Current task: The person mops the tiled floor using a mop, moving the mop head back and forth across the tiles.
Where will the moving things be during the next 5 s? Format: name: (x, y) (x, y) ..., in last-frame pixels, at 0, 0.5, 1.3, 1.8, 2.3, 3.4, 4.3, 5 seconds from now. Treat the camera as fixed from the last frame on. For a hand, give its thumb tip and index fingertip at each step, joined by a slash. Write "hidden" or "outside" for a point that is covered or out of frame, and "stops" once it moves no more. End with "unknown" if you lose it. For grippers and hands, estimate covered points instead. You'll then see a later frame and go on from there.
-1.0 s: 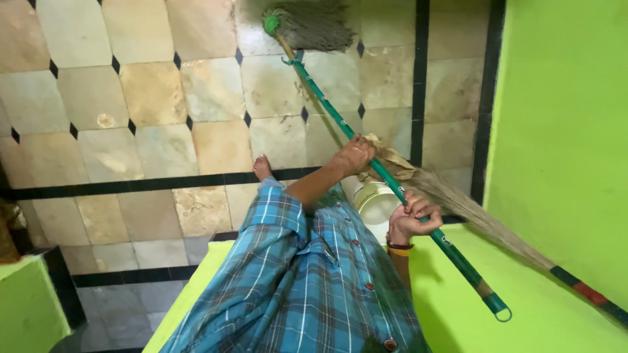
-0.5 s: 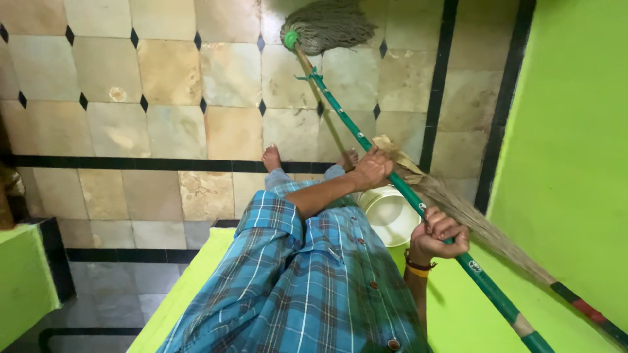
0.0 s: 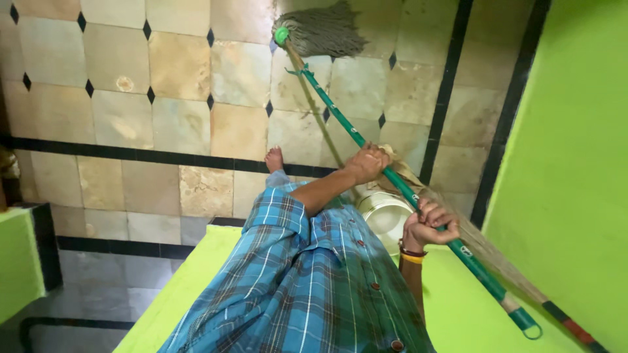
green-handled string mop: (351, 131) (343, 119) (339, 91) (351, 97) (346, 89) (346, 90) (316, 84) (296, 83)
left hand: (379, 166)/(380, 161) (375, 158)/(377, 151) (370, 117)/(382, 126) (395, 128)/(401, 138) (377, 106)/(381, 116) (388, 108)/(386, 118) (357, 100)/(357, 111) (337, 100)/(333, 106)
right hand: (457, 219)/(440, 222) (437, 216)/(437, 188) (388, 163)/(394, 157) (424, 176)/(424, 155) (399, 149)/(404, 141) (414, 150)/(420, 150) (376, 139)/(386, 143) (351, 135)/(363, 134)

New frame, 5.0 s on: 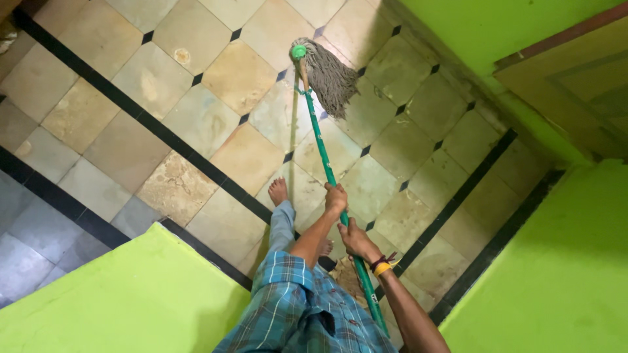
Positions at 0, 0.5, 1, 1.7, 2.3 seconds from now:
left hand: (341, 184)/(333, 184) (339, 197)/(335, 200) (342, 166)/(336, 168) (345, 187)/(340, 191) (360, 182)/(355, 186)
right hand: (339, 225)/(346, 228) (340, 240)/(345, 243) (339, 202)/(348, 207) (348, 235)/(358, 223) (366, 232)/(373, 220)

